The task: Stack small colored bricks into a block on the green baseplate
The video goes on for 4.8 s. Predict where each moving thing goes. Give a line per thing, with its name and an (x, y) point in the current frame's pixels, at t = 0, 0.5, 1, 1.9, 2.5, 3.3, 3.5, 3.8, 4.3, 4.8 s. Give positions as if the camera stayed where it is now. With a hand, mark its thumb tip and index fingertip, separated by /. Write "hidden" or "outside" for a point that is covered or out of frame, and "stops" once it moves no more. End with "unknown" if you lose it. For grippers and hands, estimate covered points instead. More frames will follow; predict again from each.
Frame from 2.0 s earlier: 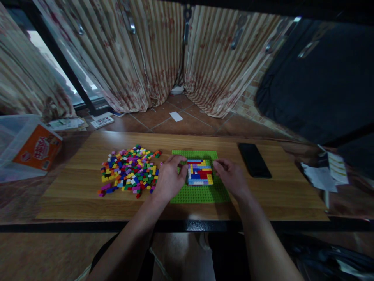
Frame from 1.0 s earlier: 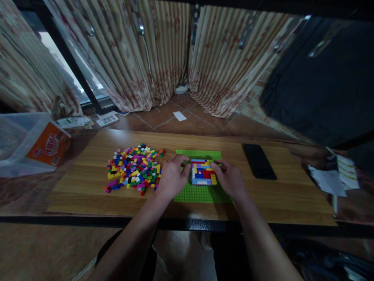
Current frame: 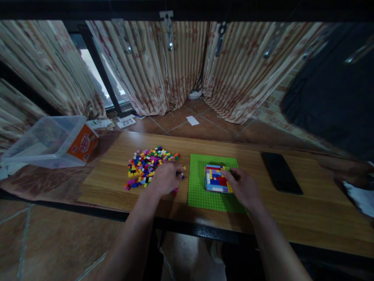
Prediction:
small pale pink brick: hidden hidden (197, 167) (222, 174) hidden hidden hidden hidden hidden (225, 173)
left hand: (180, 176)/(185, 175) (182, 171)/(184, 174) (198, 169)/(199, 169) (220, 174)/(227, 174) (221, 173)/(226, 174) (219, 174)/(223, 175) (220, 174)/(223, 175) (221, 173)/(223, 174) stops

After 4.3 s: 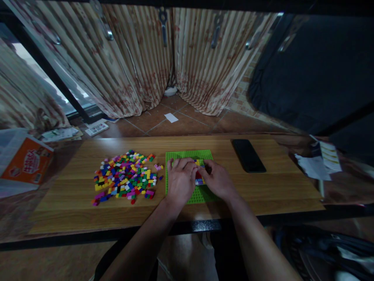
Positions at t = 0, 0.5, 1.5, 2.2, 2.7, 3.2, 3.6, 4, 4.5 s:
left hand: (196, 168)/(198, 170) (196, 168)/(198, 169) (194, 170)/(198, 169) (194, 170)/(198, 169) (194, 169)/(197, 169) (193, 169)/(197, 169) (194, 169)/(197, 170) (193, 168)/(197, 169) (180, 159)/(180, 160)
right hand: (199, 167)/(199, 165) (199, 167)/(200, 165) (199, 166)/(200, 164) (198, 166)/(199, 164) (198, 166)/(200, 163) (195, 165)/(200, 162) (195, 164)/(200, 162) (197, 163)/(200, 163) (244, 150)/(249, 147)

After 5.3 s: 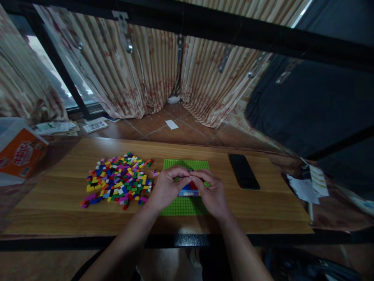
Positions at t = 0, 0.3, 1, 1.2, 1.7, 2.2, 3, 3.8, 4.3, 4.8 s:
black smartphone: (244, 171) (244, 171) (244, 171) (244, 171) (244, 171) (244, 171) (244, 171) (245, 171) (257, 197) (260, 201)
left hand: (191, 179)/(190, 178) (191, 178)/(190, 179) (180, 173)/(183, 173) (180, 175)/(183, 174) (180, 175)/(184, 173) (181, 175)/(184, 173) (182, 174)/(184, 173) (180, 176)/(177, 174) (139, 254)/(133, 239) outside/(120, 280)
right hand: (193, 178)/(188, 176) (192, 179)/(189, 177) (193, 180)/(192, 180) (193, 180)/(191, 181) (194, 179)/(193, 177) (193, 179)/(193, 175) (216, 166)/(218, 159) (237, 175)/(262, 170) (247, 207)/(265, 197) (247, 207)/(265, 196)

